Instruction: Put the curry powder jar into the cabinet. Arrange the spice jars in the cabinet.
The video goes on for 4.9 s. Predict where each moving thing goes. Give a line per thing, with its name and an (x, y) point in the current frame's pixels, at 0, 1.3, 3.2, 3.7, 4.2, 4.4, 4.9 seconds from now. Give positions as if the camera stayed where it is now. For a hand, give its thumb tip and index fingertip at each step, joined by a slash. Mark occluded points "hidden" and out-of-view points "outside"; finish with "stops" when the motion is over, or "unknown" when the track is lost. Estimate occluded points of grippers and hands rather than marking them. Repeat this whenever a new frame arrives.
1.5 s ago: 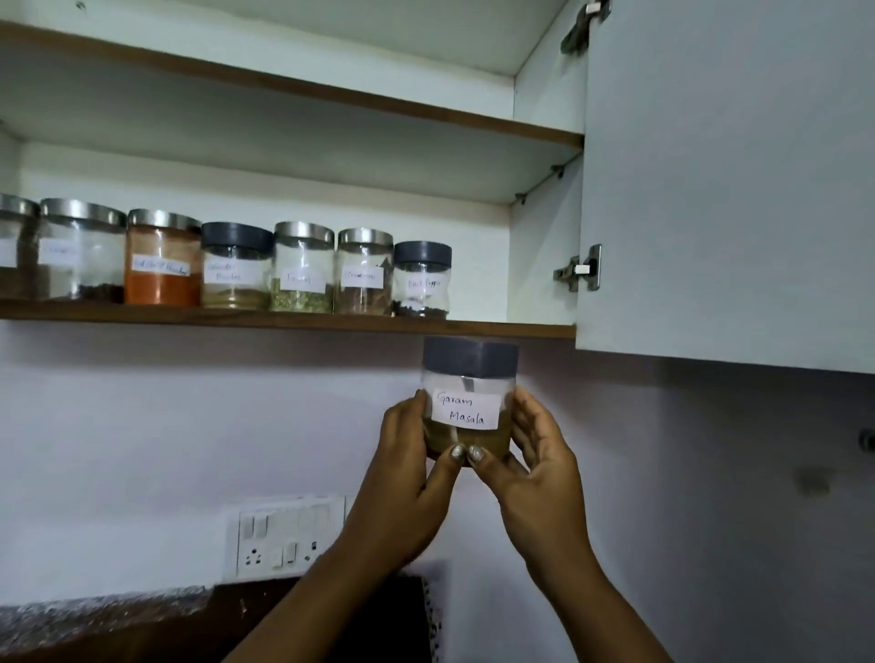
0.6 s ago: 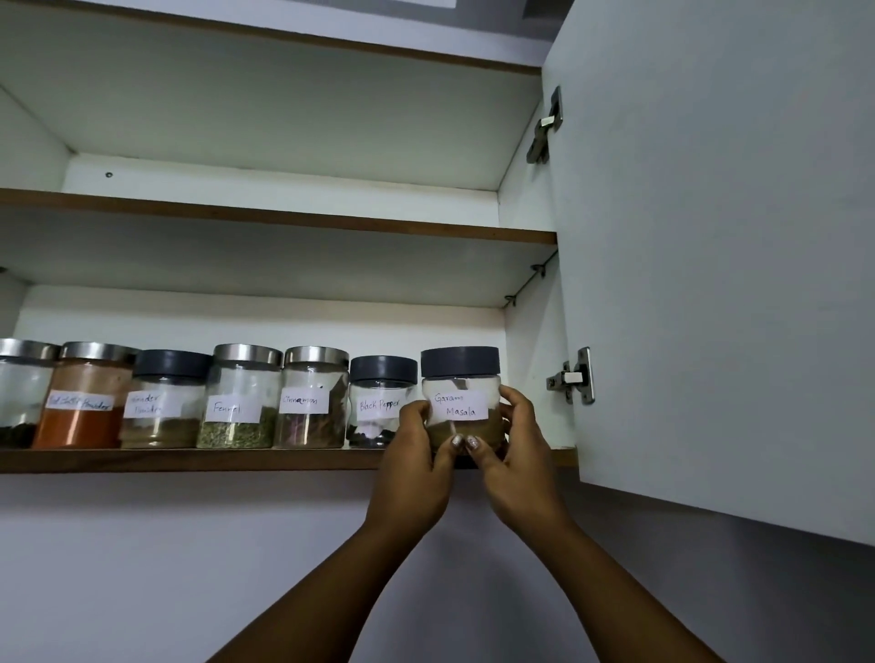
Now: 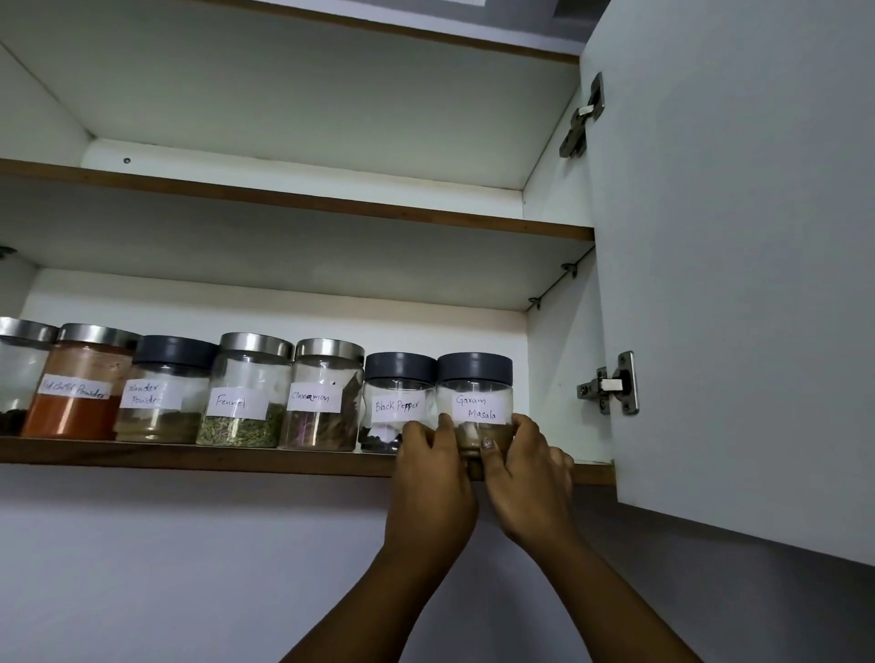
black pepper jar with steel lid: hidden outside outside outside outside (15, 395) (31, 399)
cinnamon jar with steel lid: outside outside outside outside (30, 396) (44, 398) (47, 399)
left hand: (462, 445)/(444, 394) (193, 476)/(225, 427) outside outside (1, 337)/outside outside/(12, 357) (1, 358)/(18, 351)
right hand: (489, 436)/(510, 410) (217, 542)/(254, 452) outside unknown

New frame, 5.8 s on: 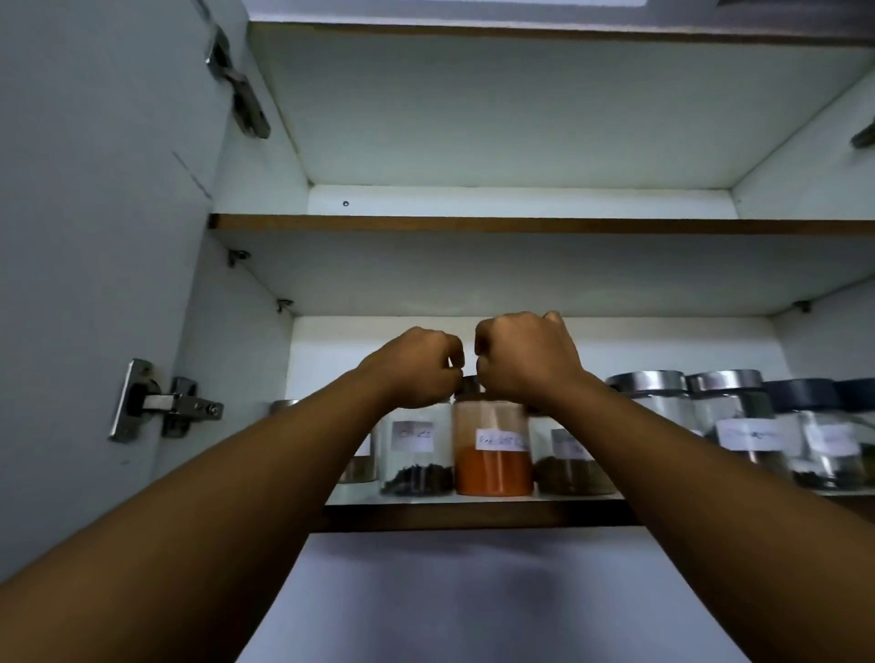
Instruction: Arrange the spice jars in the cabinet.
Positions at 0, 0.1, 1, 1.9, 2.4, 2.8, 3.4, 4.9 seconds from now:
cloves jar with steel lid: (417, 444) (417, 444) (408, 442) (408, 443) (408, 443) (407, 445) (411, 450) (411, 425)
red chilli powder jar: (491, 440) (489, 440) (471, 442) (459, 442) (458, 442) (464, 443) (459, 448) (476, 441)
fennel jar with steel lid: (654, 401) (654, 401) (654, 401) (654, 401) (654, 401) (654, 401) (654, 401) (620, 439)
left hand: (454, 367)/(460, 361) (463, 372)/(463, 365) (404, 383)/(419, 384) (406, 404)/(417, 396) (399, 406)/(420, 399) (400, 411)/(423, 395) (413, 418)/(424, 376) (546, 390)/(558, 383)
right hand: (480, 353)/(477, 348) (497, 362)/(492, 361) (458, 394)/(465, 389) (462, 419)/(460, 416) (464, 422)/(463, 419) (465, 419)/(459, 414) (449, 425)/(427, 378) (615, 386)/(628, 378)

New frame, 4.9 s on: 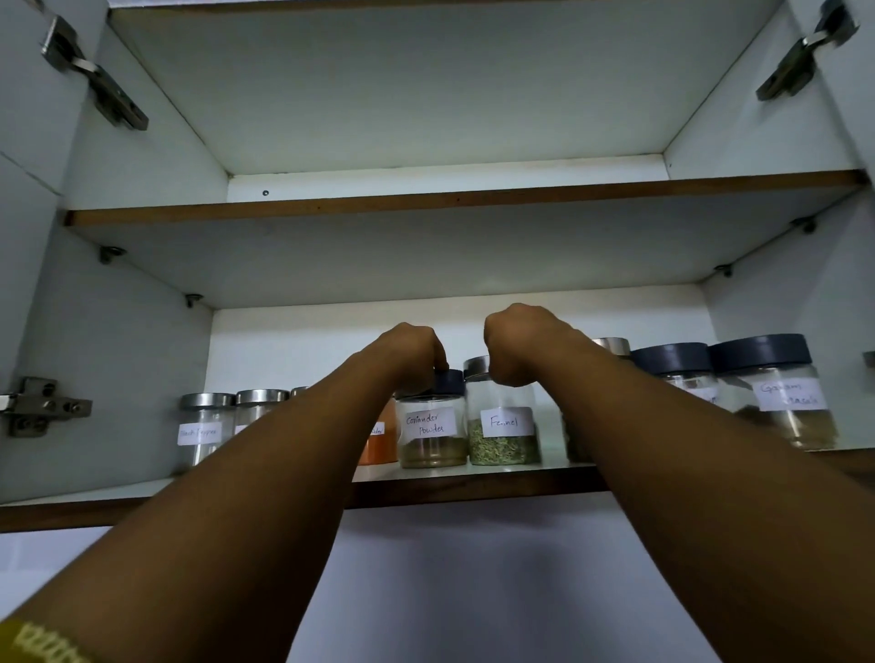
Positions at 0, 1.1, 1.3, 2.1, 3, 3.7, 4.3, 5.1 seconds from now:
fennel jar with steel lid: (502, 414) (482, 419) (482, 417) (488, 433) stops
cinnamon jar with steel lid: (606, 358) (606, 358) (606, 358) (606, 358) (611, 398) (582, 407) (551, 410) (534, 412)
black pepper jar with dark lid: (680, 375) (680, 375) (680, 375) (680, 375) (680, 375) (686, 402) (634, 413) (614, 416)
left hand: (427, 369)/(446, 362) (417, 390)/(437, 376) (417, 393)/(437, 377) (427, 411)/(437, 382) (621, 424)/(594, 361) (601, 345)/(599, 331) (545, 359)/(557, 355) (534, 375)/(529, 374)
right hand: (488, 361)/(498, 353) (493, 391)/(494, 393) (491, 394)/(493, 396) (525, 391)/(492, 357) (764, 389)/(714, 345) (665, 355)/(657, 347) (623, 382)/(620, 386) (609, 391)/(616, 394)

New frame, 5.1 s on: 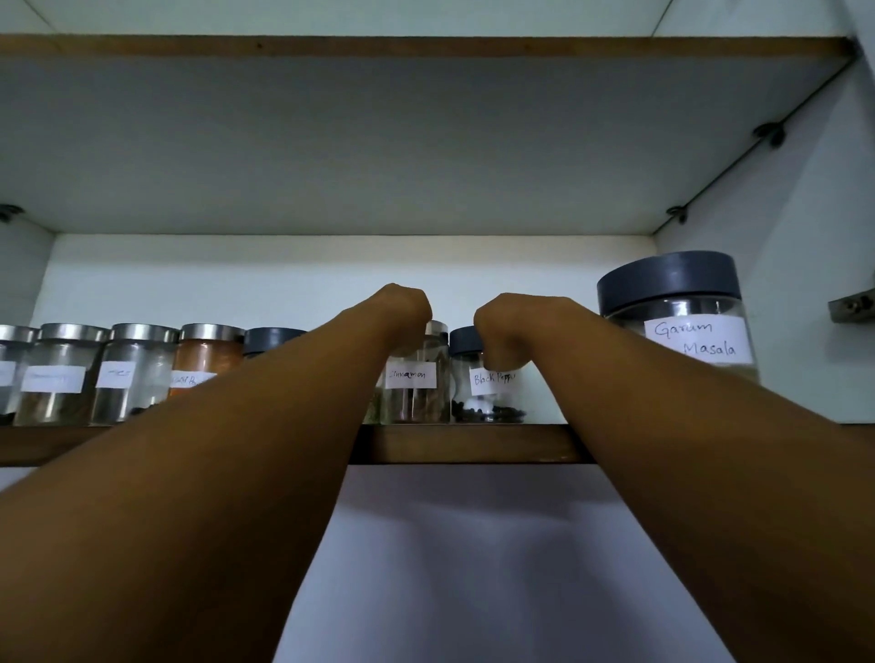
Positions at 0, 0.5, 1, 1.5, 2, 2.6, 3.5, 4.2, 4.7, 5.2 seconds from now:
garam masala jar with dark lid: (681, 332) (681, 332) (681, 332) (681, 332) (681, 332) (608, 358) (574, 377) (559, 378) stops
cinnamon jar with steel lid: (414, 375) (417, 376) (417, 379) (407, 350) stops
left hand: (410, 325)/(411, 326) (406, 337)/(439, 319) (415, 348)/(436, 346) (451, 329)/(445, 320) (460, 364)/(449, 386) (447, 352)/(435, 377) (470, 375)/(454, 378) (456, 380)/(449, 383) (453, 340)/(431, 373) (455, 457)/(433, 393)
right hand: (498, 349)/(501, 351) (507, 354)/(498, 349) (498, 361)/(477, 346) (480, 341)/(467, 322) (557, 260)/(570, 233) (558, 337)/(568, 285) (571, 342)/(564, 327) (562, 344)/(554, 299) (501, 379)/(521, 409) (511, 386)/(531, 409)

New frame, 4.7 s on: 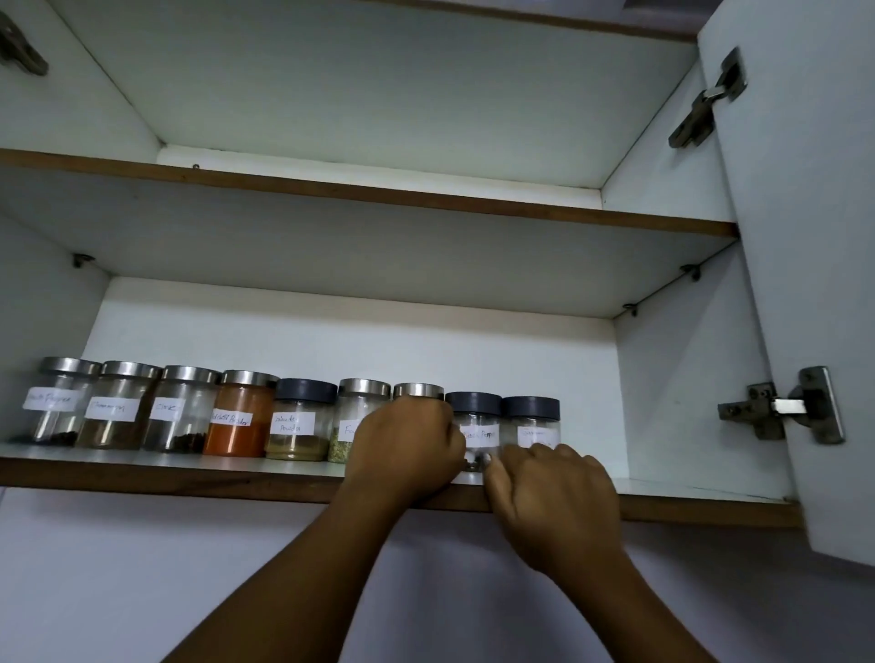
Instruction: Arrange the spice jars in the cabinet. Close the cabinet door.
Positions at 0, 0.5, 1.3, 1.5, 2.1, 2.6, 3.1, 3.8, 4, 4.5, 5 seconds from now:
left hand: (454, 417)/(437, 440) (453, 505)/(438, 455) unknown
right hand: (488, 454)/(499, 470) (494, 457)/(506, 470) outside unknown

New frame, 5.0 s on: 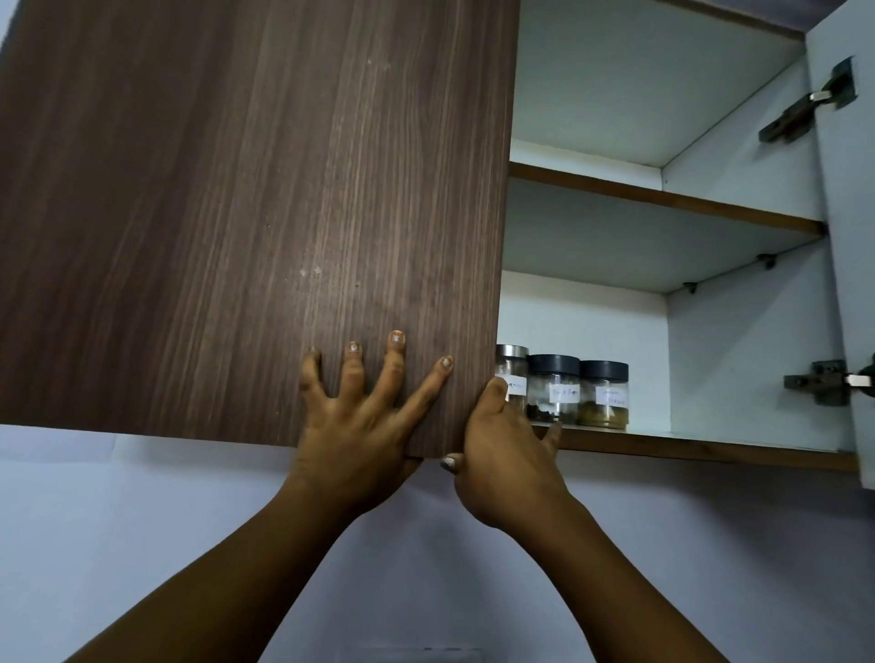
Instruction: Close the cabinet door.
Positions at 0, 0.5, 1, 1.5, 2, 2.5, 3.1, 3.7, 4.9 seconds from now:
wood-grain cabinet door: (260, 198) (255, 168) (271, 161) stops
wood-grain cabinet door: (848, 232) (848, 232) (848, 232) (848, 232) outside outside outside (692, 227) (676, 240)
left hand: (428, 446)/(422, 360) (454, 460)/(449, 343) outside/(859, 414) unknown
right hand: (444, 455)/(494, 370) (438, 473)/(498, 368) (847, 546)/outside unknown

